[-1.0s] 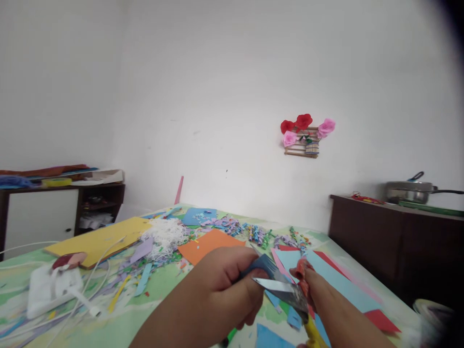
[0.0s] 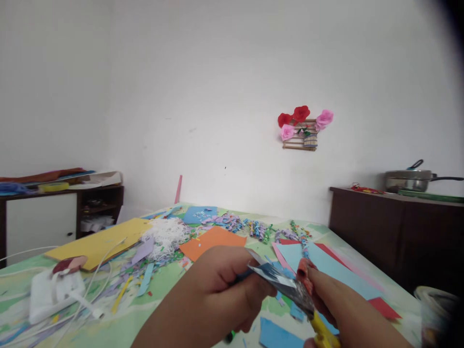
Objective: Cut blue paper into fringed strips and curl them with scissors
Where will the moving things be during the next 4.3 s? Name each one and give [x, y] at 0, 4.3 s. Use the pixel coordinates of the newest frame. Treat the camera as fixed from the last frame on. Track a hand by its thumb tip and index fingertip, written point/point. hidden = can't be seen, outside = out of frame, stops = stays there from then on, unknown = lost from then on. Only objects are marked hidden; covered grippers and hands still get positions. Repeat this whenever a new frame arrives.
scissors with yellow and red handles: [303, 296] [315, 283]
small folded blue paper strip: [263, 272] [256, 244]
left hand: [268, 274]/[256, 309] [266, 248]/[272, 262]
right hand: [310, 335]/[299, 272] [323, 320]/[306, 263]

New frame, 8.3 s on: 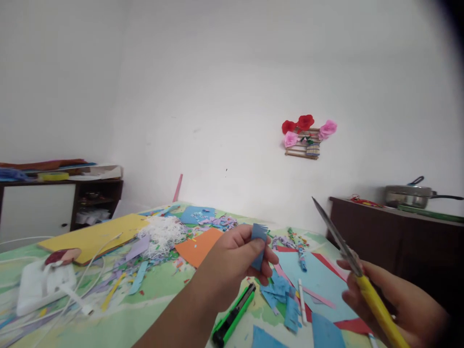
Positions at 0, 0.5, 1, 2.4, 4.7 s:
scissors with yellow and red handles: hidden hidden [319, 292] [308, 297] [312, 301]
small folded blue paper strip: [258, 242] [263, 244] [276, 261] [272, 267] [274, 274]
left hand: [264, 241]/[270, 245] [268, 244]/[273, 261] [279, 265]/[279, 297] [271, 274]/[265, 311] [278, 280]/[279, 312]

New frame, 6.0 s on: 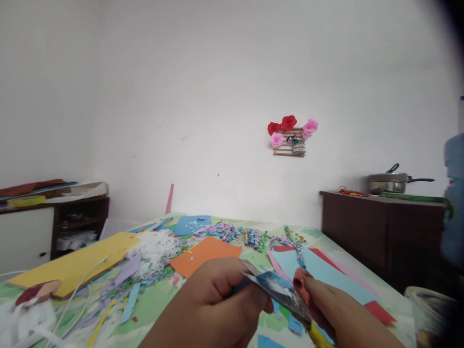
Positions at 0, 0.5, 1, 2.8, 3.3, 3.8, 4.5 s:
scissors with yellow and red handles: hidden [302, 303] hidden hidden hidden [288, 311] [299, 303]
small folded blue paper strip: [261, 280] [259, 272] [266, 279] [267, 291] [266, 294] [268, 286] [281, 277]
left hand: [275, 292]/[268, 313] [265, 280]/[261, 314] [266, 286]/[263, 324] [262, 300]/[275, 330] [256, 312]/[263, 330] [265, 295]/[271, 324] [278, 283]/[271, 332]

